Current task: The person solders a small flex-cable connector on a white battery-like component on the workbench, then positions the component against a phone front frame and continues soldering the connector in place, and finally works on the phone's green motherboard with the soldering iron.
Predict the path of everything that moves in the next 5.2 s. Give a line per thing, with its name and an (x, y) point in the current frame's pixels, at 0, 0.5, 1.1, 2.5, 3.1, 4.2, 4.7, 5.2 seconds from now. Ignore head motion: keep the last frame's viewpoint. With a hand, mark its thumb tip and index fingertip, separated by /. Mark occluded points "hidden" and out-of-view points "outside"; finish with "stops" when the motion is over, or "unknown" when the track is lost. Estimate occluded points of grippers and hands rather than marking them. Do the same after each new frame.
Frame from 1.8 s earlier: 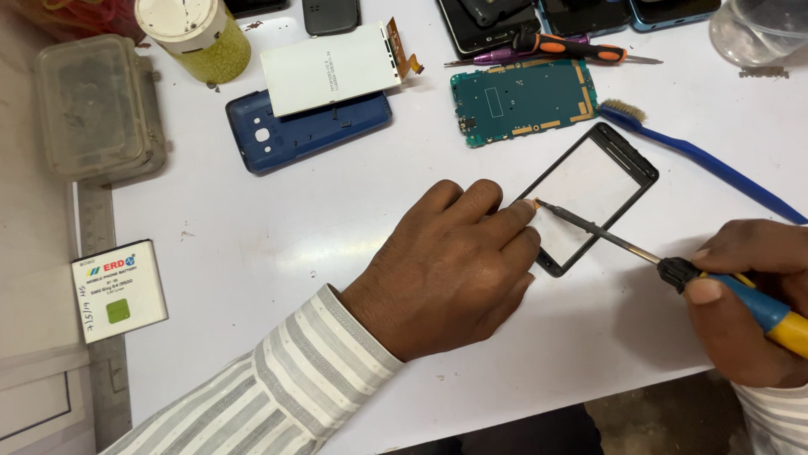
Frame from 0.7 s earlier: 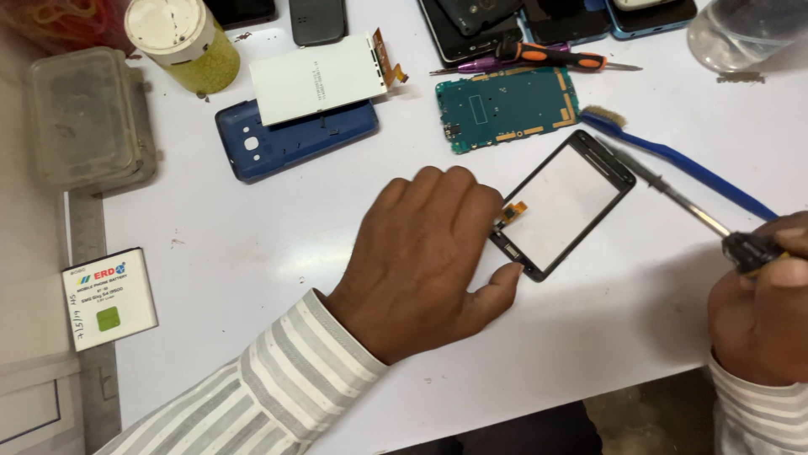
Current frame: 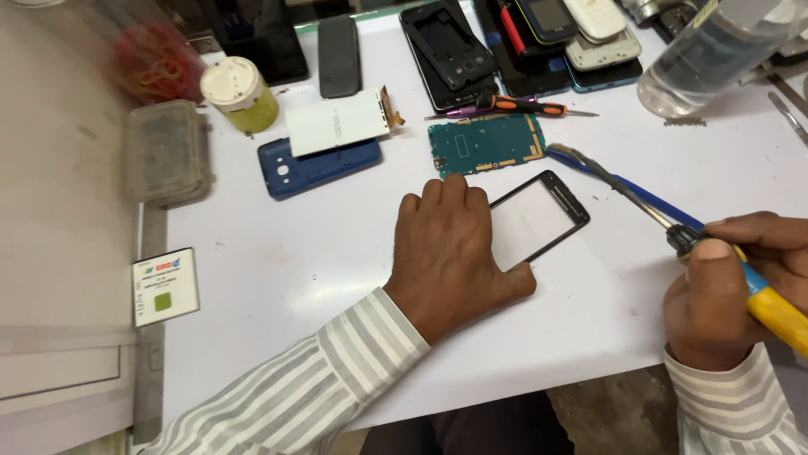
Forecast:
yellow and blue soldering iron: (692, 244) (697, 238) (689, 237) (679, 239) (645, 248) (630, 311) (619, 310) (618, 311)
black phone front frame: (523, 225) (375, 79) (325, 122) (320, 128) stops
green phone motherboard: (486, 144) (486, 144) (486, 144) (487, 151) (429, 253) (431, 233) stops
left hand: (517, 269)/(470, 229) (373, 146)/(310, 120) (333, 150)/(279, 142) (475, 181)/(461, 117) (407, 277)/(414, 204) (438, 278)/(445, 186) (438, 277)/(443, 193) (437, 277)/(442, 193)
right hand: (715, 247)/(721, 245) (719, 243)/(722, 240) (710, 245)/(705, 244) (704, 245)/(711, 239) (658, 252)/(677, 243) (632, 315)/(649, 291) (622, 317)/(629, 290) (620, 320)/(623, 291)

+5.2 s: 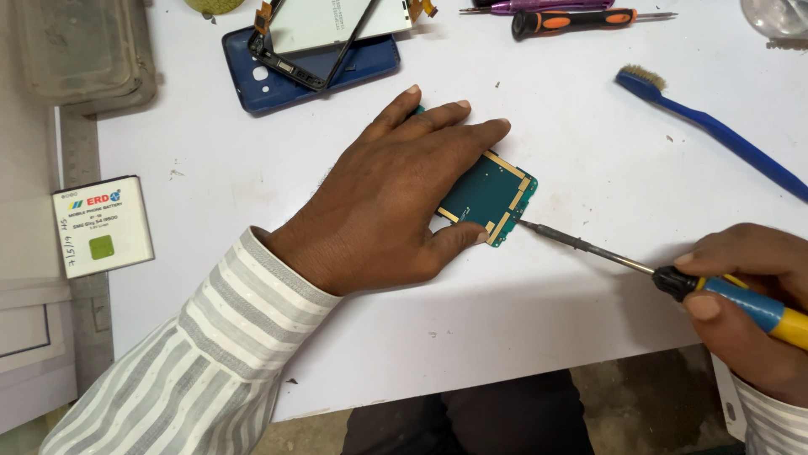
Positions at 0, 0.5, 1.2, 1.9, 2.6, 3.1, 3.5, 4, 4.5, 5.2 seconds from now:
yellow and blue soldering iron: (682, 284) (682, 286) (673, 284) (696, 273) (725, 284) (686, 287) (677, 284) (674, 284) (675, 283) (679, 277)
left hand: (480, 237)/(501, 125) (481, 235)/(501, 127) (476, 236)/(499, 132) (465, 244)/(498, 116) (467, 242)/(497, 91) stops
right hand: (684, 294)/(692, 261) (687, 296)/(694, 266) (679, 285)/(684, 258) (708, 288)/(708, 255) (739, 282)/(735, 263) (691, 288)/(703, 262) (681, 290)/(693, 262) (678, 286)/(689, 262) (677, 286)/(691, 260) (682, 278)/(695, 257)

